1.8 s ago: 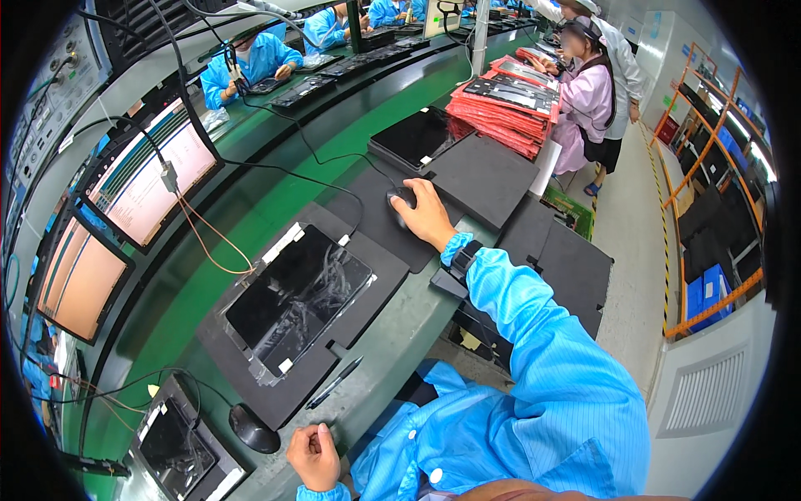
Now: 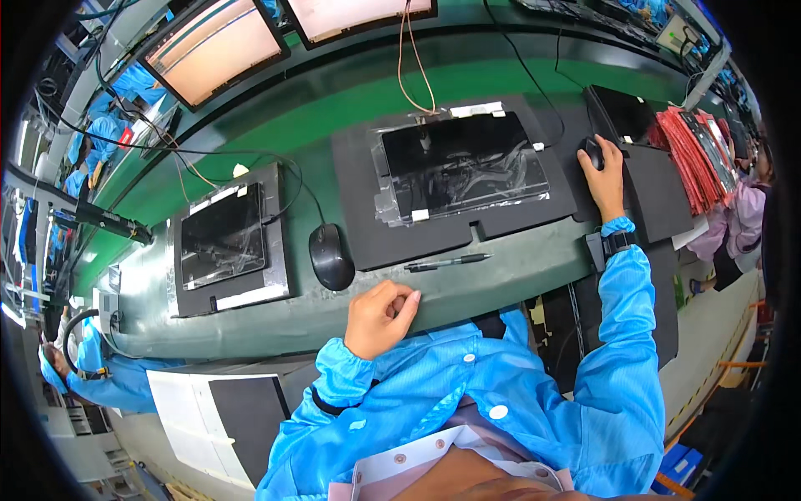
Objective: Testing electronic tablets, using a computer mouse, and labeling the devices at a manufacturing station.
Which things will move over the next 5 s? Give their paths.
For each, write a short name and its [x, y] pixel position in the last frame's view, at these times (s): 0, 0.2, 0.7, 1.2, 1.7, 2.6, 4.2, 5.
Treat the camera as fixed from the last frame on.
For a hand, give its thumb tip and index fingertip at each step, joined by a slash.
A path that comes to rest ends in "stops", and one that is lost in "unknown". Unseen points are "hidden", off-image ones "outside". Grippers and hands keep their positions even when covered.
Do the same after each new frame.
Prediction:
black tablet in plastic film: [463, 163] [463, 163] [463, 163] [473, 172] [315, 228] [344, 303] [247, 412] [247, 412]
black pen: [448, 262] [448, 262] [448, 262] [448, 262] [448, 262] [432, 346] [458, 254] [458, 254]
black cable with white plug: [539, 147] [539, 147] [538, 146] [567, 150] [563, 193] stops
black foam tray: [250, 423] [250, 423] [250, 423] [250, 423] [250, 423] [250, 423] [268, 443] [253, 434]
left hand: [415, 297]/[409, 298] [416, 297]/[410, 297] [444, 282]/[437, 250] [475, 216]/[474, 161] [335, 269]/[335, 236] [346, 325]/[353, 300] [236, 432]/[234, 454] [416, 299]/[405, 308]
right hand: [583, 152]/[598, 136] [583, 153]/[597, 137] [544, 157]/[537, 137] [564, 157]/[566, 147] [512, 240]/[508, 226] [404, 338]/[395, 324] [569, 199]/[577, 183] [582, 155]/[592, 140]

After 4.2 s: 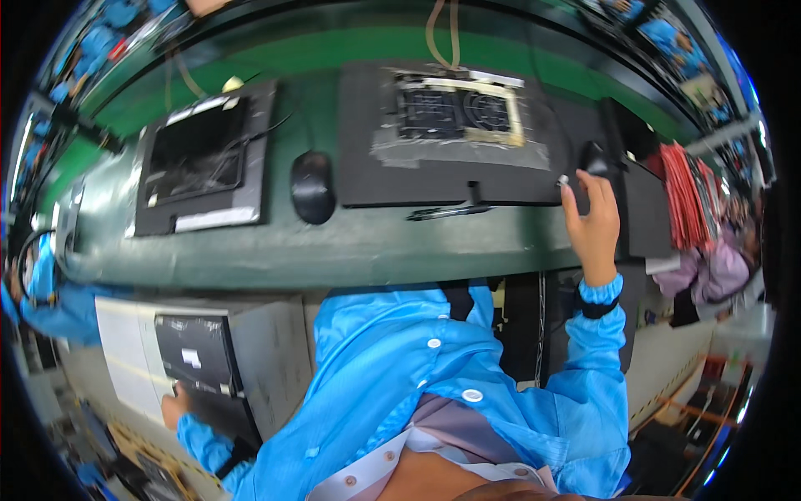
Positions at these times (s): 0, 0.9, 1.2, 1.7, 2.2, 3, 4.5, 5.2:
black tablet in plastic film: [633, 130] [633, 130] [633, 130] [633, 130] [630, 133] [673, 149] [366, 321] [367, 324]
black cable with white plug: [563, 180] [563, 180] [563, 180] [563, 180] [563, 180] [563, 180] [455, 281] [432, 300]
left hand: [178, 374]/[175, 398] [396, 250]/[383, 258] unknown
right hand: [569, 189]/[580, 175] [584, 155]/[597, 145] [585, 158]/[596, 146] [590, 152]/[608, 141] [606, 151]/[631, 138] [682, 196]/[688, 179] [469, 290]/[463, 270] [456, 302]/[445, 295]

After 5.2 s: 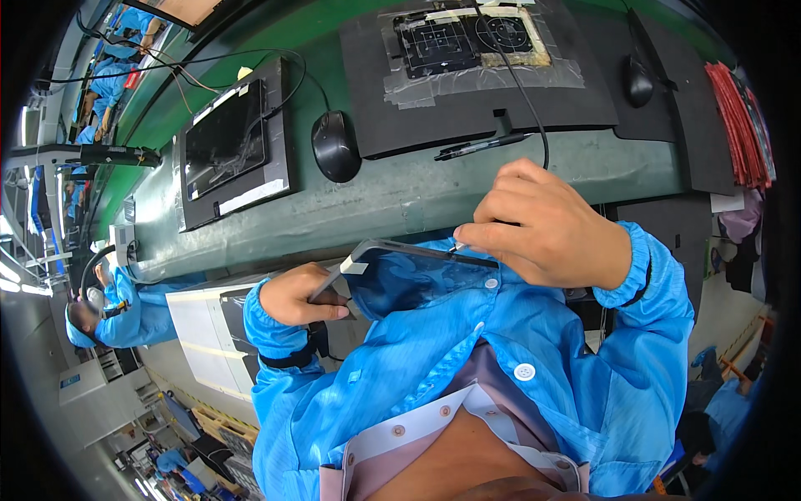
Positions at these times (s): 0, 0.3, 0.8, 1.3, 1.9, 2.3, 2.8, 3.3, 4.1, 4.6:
black tablet in plastic film: [411, 276] [411, 276] [393, 288] [395, 280] [400, 271] [401, 272] [400, 279] [360, 267] [381, 270] [407, 221]
black cable with white plug: [459, 244] [460, 238] [461, 279] [464, 251] [449, 247] [448, 246] [520, 144] [580, 46] stops
left hand: [346, 312]/[331, 309] [342, 312]/[327, 309] [333, 315]/[325, 304] [336, 315]/[336, 301] [341, 304]/[346, 282] [345, 303]/[342, 298] [347, 307]/[355, 287] [320, 299]/[328, 277] [325, 302]/[340, 265] [318, 258]/[339, 237]
right hand: [487, 245]/[472, 238] [490, 244]/[469, 230] [458, 308]/[441, 282] [446, 288]/[444, 274] [463, 251]/[454, 239] [461, 253]/[453, 242] [473, 261]/[458, 248] [449, 236]/[443, 196] [473, 256]/[472, 260] [494, 213]/[477, 203]

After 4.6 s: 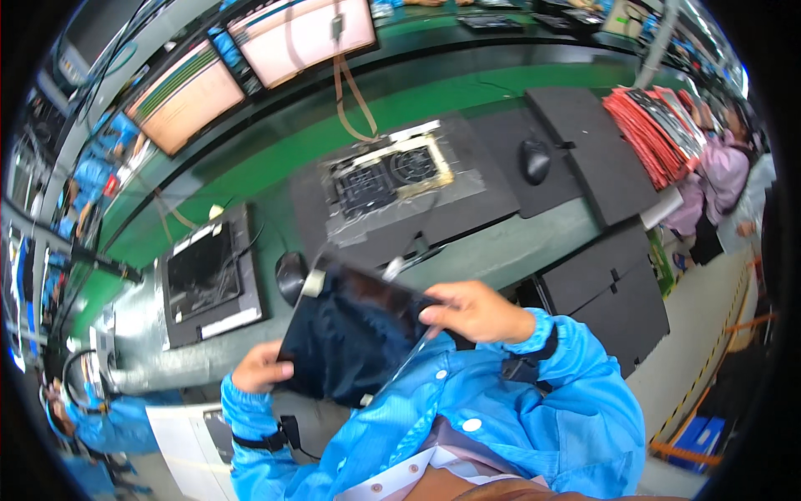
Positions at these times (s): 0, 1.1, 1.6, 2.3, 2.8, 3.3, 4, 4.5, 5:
black tablet in plastic film: [354, 332] [408, 180] [406, 183] [405, 176] stops
black tablet in plastic film: [203, 272] [203, 272] [203, 272] [203, 272] [203, 272] [205, 272] [155, 311] [258, 350] [284, 335]
black pen: [419, 257] [419, 257] [419, 257] [419, 257] [419, 257] [419, 257] [419, 257] [419, 257] [416, 333]
black cable with dark plug: [241, 253] [241, 253] [241, 253] [241, 253] [241, 253] [238, 232] hidden hidden [240, 258]
left hand: [291, 370]/[306, 352] [386, 237]/[356, 201] [381, 238]/[355, 205] [385, 246]/[357, 211] [240, 311]/[200, 285] [230, 315]/[199, 287] [167, 335]/[154, 317] [277, 375]/[275, 352] [318, 358]/[316, 330]
right hand: [422, 314]/[409, 310] [476, 178]/[474, 188] [476, 204]/[476, 182] [475, 200]/[483, 171] [293, 256]/[289, 238] [246, 261]/[245, 249] [208, 266]/[198, 229] [443, 272]/[432, 263] [379, 343]/[368, 329]

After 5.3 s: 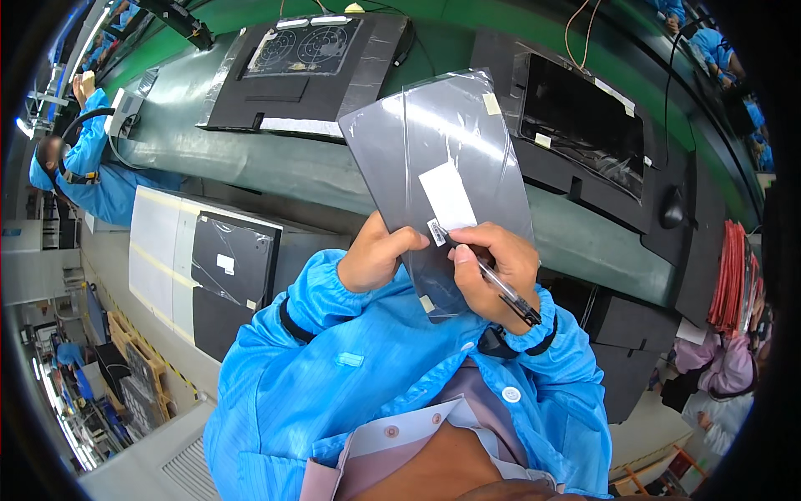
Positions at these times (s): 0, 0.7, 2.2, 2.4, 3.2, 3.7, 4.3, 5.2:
black tablet in plastic film: [438, 188] [229, 256] [185, 302] [180, 291] [156, 281] stops
black pen: [493, 278] [527, 225] [513, 231] [505, 234] [525, 216] [525, 205] stops
black foam tray: [230, 291] [230, 291] [172, 269] [168, 262] [169, 270] [163, 261] stops
left hand: [418, 238]/[436, 211] [203, 299]/[216, 273] [204, 273]/[186, 267] [194, 262]/[175, 256] [217, 302]/[194, 325] [189, 302]/[173, 312] [190, 308]/[175, 319] [182, 322]/[181, 321]
right hand: [457, 252]/[458, 232] [509, 206]/[507, 180] [486, 209]/[485, 193] [486, 212]/[484, 196] [495, 197]/[498, 180] stops

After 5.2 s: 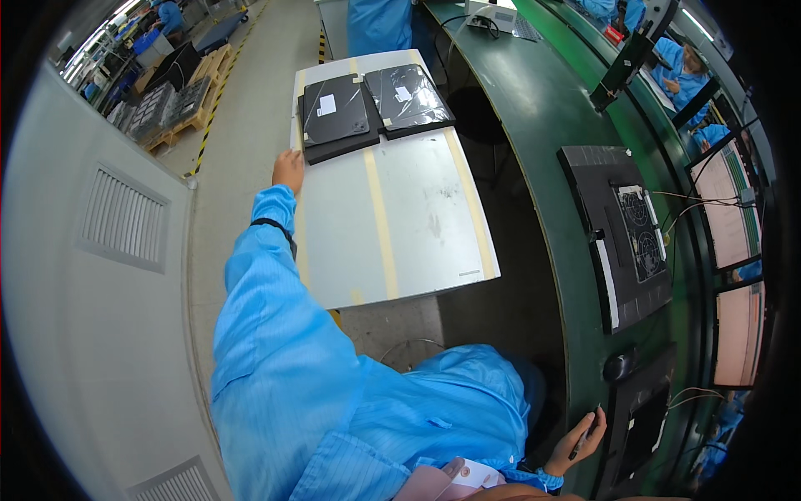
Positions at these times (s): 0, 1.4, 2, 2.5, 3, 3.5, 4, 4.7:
black pen: [584, 435] [582, 434] [583, 434] [583, 433] [575, 432] [578, 430] [592, 412] [597, 407]
left hand: [299, 157]/[297, 154] [299, 147]/[296, 150] [299, 156]/[293, 151] [298, 153]/[293, 152] [285, 147]/[284, 148] [337, 126]/[337, 126] [373, 130]/[371, 131] [376, 131]/[372, 132]
right hand: [592, 417]/[599, 410] [592, 415]/[599, 410] [592, 416]/[599, 410] [592, 416]/[599, 411] [583, 417]/[597, 411] [582, 423]/[598, 418] [585, 428]/[594, 432] [590, 426]/[597, 428]

